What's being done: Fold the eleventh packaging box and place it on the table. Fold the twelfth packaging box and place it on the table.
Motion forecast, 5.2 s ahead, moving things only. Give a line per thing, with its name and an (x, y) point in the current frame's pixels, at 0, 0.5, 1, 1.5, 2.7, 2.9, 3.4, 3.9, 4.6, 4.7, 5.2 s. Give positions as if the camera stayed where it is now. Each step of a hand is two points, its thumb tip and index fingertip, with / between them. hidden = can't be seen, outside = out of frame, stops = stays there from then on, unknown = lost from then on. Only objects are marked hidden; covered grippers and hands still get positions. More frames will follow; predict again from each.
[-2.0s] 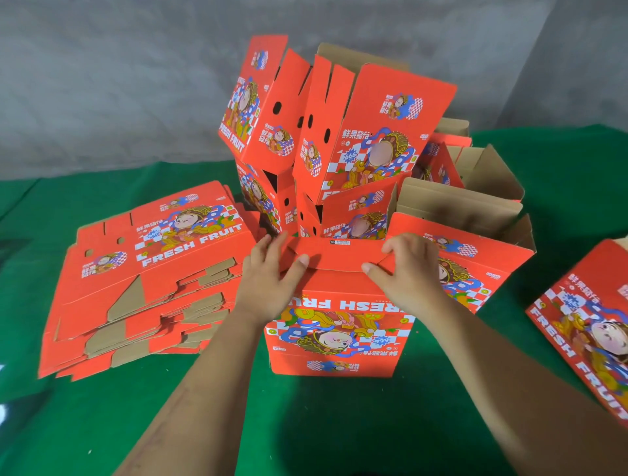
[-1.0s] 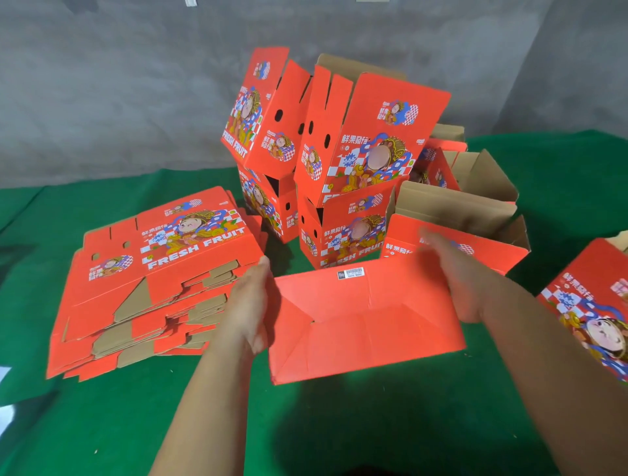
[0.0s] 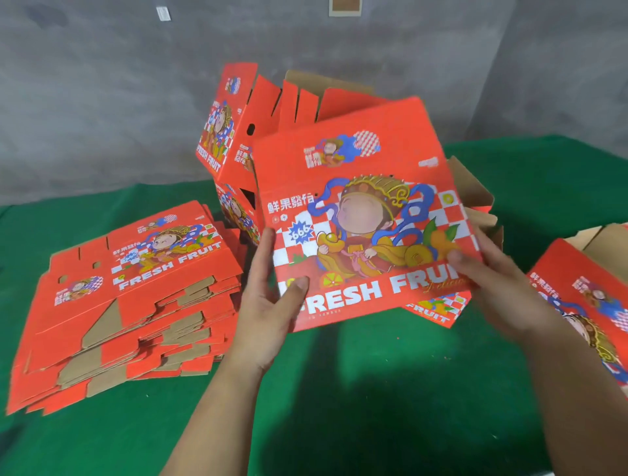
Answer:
red Fresh Fruit cardboard box: (363, 216) (426, 114) (484, 143) (448, 207) (450, 198) (455, 202) (469, 200) (477, 184) (501, 154) (498, 161) (437, 192)
red Fresh Fruit cardboard box: (442, 302) (442, 302) (442, 302) (442, 302) (442, 302) (442, 302) (442, 302) (432, 267) (444, 231) (441, 236) (430, 242)
left hand: (304, 280)/(271, 235) (383, 233)/(361, 171) (394, 224)/(404, 207) (358, 242)/(361, 232) (387, 241)/(376, 208) (388, 251)/(378, 223) (405, 260)/(402, 246) (415, 269)/(394, 242) (398, 254)/(384, 239) (401, 252)/(387, 240) (337, 276)/(335, 268)
right hand: (446, 256)/(442, 223) (487, 200)/(507, 151) (481, 211)/(499, 202) (374, 245)/(363, 240) (447, 201)/(452, 199) (446, 209)/(455, 194) (420, 276)/(413, 232) (436, 296)/(421, 279) (424, 256)/(421, 230) (405, 258)/(405, 232) (335, 281)/(326, 269)

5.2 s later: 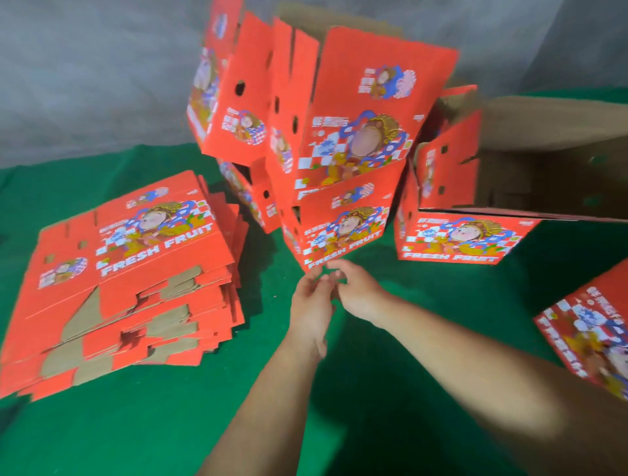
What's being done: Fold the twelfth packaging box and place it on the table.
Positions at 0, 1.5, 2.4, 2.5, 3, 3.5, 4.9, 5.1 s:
red Fresh Fruit cardboard box: (126, 253) (206, 282) (236, 278) (232, 284) (247, 311) (227, 289) (289, 302) (287, 298)
left hand: (335, 282)/(334, 271) (142, 369)/(120, 387) (173, 394)/(105, 378) (169, 390)/(111, 343) (211, 411)/(228, 363) (253, 386)/(239, 327) (200, 312)/(204, 307) (186, 312)/(189, 310)
right hand: (334, 284)/(326, 267) (291, 321)/(294, 314) (310, 350)/(313, 332) (313, 355)/(317, 335) (239, 342)/(329, 316) (281, 321)/(264, 280) (310, 267)/(320, 260) (327, 257)/(320, 264)

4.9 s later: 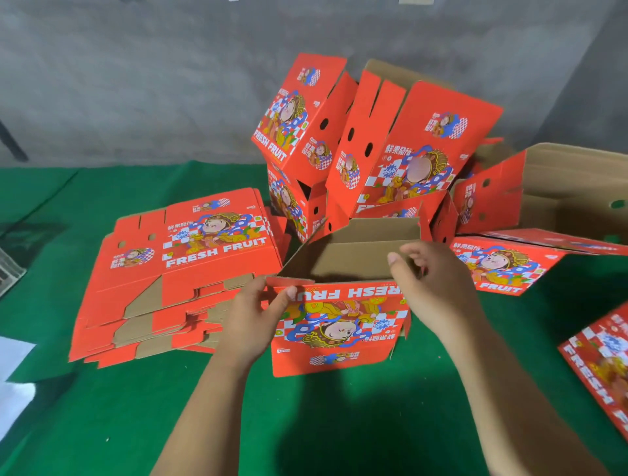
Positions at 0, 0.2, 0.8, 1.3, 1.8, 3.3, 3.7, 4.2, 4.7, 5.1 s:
red Fresh Fruit cardboard box: (343, 299) (342, 295) (338, 292) (363, 299) (357, 300) (354, 302) (357, 304) (362, 309) (365, 313) (365, 323)
left hand: (291, 287)/(291, 285) (273, 289)/(275, 288) (275, 287)/(271, 290) (303, 281)/(309, 271) (280, 270)/(256, 238) (318, 264)/(315, 220) (311, 259)/(310, 221) (321, 257)/(312, 260) (308, 256)/(289, 252) (285, 257)/(292, 269)
right hand: (393, 255)/(396, 253) (411, 247)/(400, 255) (403, 273)/(408, 279) (432, 267)/(429, 280) (413, 283)/(435, 255) (391, 292)/(421, 246) (395, 267)/(403, 286) (377, 272)/(392, 245) (411, 245)/(413, 255) (441, 259)/(440, 262)

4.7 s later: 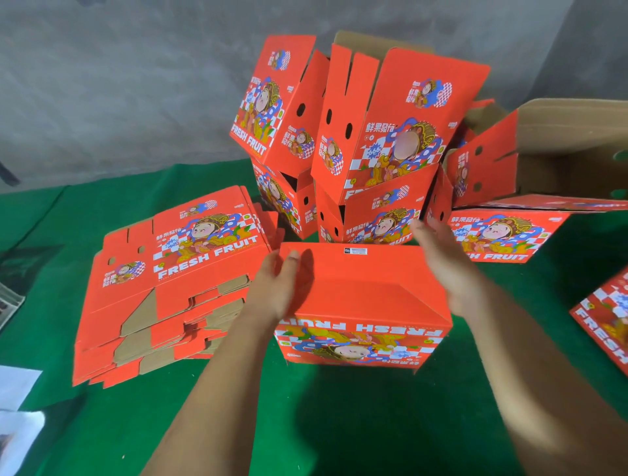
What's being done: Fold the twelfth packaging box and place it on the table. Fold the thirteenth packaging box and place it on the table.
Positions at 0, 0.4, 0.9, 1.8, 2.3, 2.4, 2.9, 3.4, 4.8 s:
red Fresh Fruit cardboard box: (363, 304) (353, 336) (354, 263) (316, 143) (345, 164) (343, 145) (400, 169) stops
red Fresh Fruit cardboard box: (175, 268) (175, 268) (175, 268) (175, 268) (175, 268) (175, 268) (175, 268) (183, 272) (293, 262)
left hand: (296, 253)/(278, 250) (271, 258)/(280, 269) (312, 282)/(306, 269) (297, 255)/(285, 232) (333, 245)/(304, 225) (335, 239)/(307, 219) (320, 217)/(313, 209) (258, 282)/(257, 265) (284, 327)/(268, 317)
right hand: (402, 228)/(407, 238) (435, 241)/(436, 242) (453, 277)/(441, 238) (364, 268)/(395, 223) (378, 279)/(403, 252) (381, 259)/(408, 242) (356, 233)/(372, 221) (264, 271)/(261, 270) (355, 277)/(365, 253)

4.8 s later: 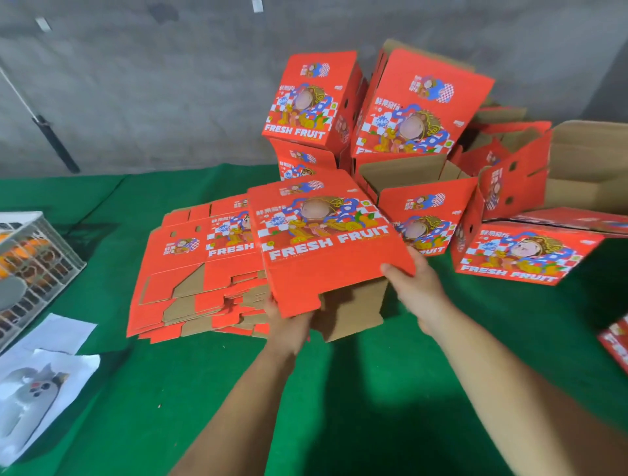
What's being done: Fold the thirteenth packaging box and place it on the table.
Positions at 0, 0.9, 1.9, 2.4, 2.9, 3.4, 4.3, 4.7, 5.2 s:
red Fresh Fruit cardboard box: (329, 250) (380, 223) (383, 295) (391, 290) (374, 294) (368, 294) (373, 302) (374, 308) (395, 290)
left hand: (320, 299)/(302, 295) (333, 241)/(328, 233) (349, 278)/(346, 270) (353, 263)/(339, 255) (305, 262)/(302, 244) (295, 264)/(282, 230) (335, 229)/(333, 253) (351, 275)/(327, 246) (308, 243)/(316, 249)
right hand: (386, 266)/(397, 248) (423, 225)/(423, 186) (433, 236)/(435, 251) (453, 249)/(447, 245) (435, 271)/(460, 265) (441, 288)/(435, 238) (448, 245)/(433, 272) (383, 286)/(409, 251) (455, 213)/(447, 219)

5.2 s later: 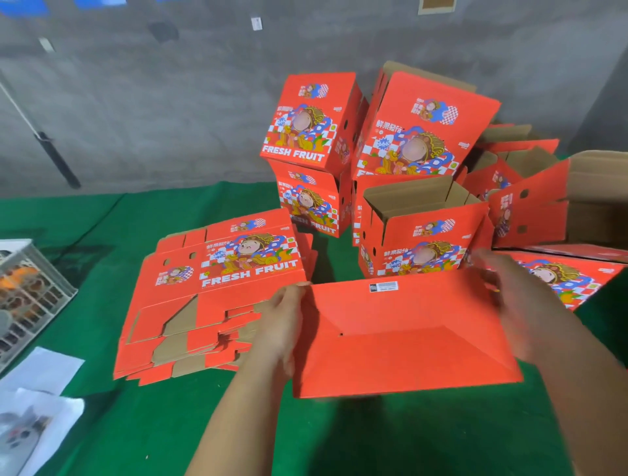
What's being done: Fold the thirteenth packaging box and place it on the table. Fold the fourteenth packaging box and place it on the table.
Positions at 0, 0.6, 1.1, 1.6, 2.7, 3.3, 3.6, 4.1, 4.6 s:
red Fresh Fruit cardboard box: (402, 334) (380, 263) (409, 130) (445, 140) (425, 148) stops
red Fresh Fruit cardboard box: (211, 280) (211, 280) (211, 280) (211, 280) (261, 271) (315, 278) (317, 293) (347, 301) (371, 333)
left hand: (306, 285)/(315, 290) (325, 274)/(312, 255) (344, 196)/(336, 155) (392, 217)/(398, 219) (308, 313)/(307, 289) (269, 360)/(244, 346) (307, 374)/(299, 369) (395, 411)/(376, 378) (383, 307)/(373, 274)
right hand: (467, 255)/(458, 258) (453, 260)/(437, 260) (468, 181)/(486, 156) (399, 231)/(394, 218) (338, 281)/(336, 276) (404, 296)/(401, 275) (393, 326)/(398, 308) (410, 317)/(416, 293) (450, 305)/(441, 277)

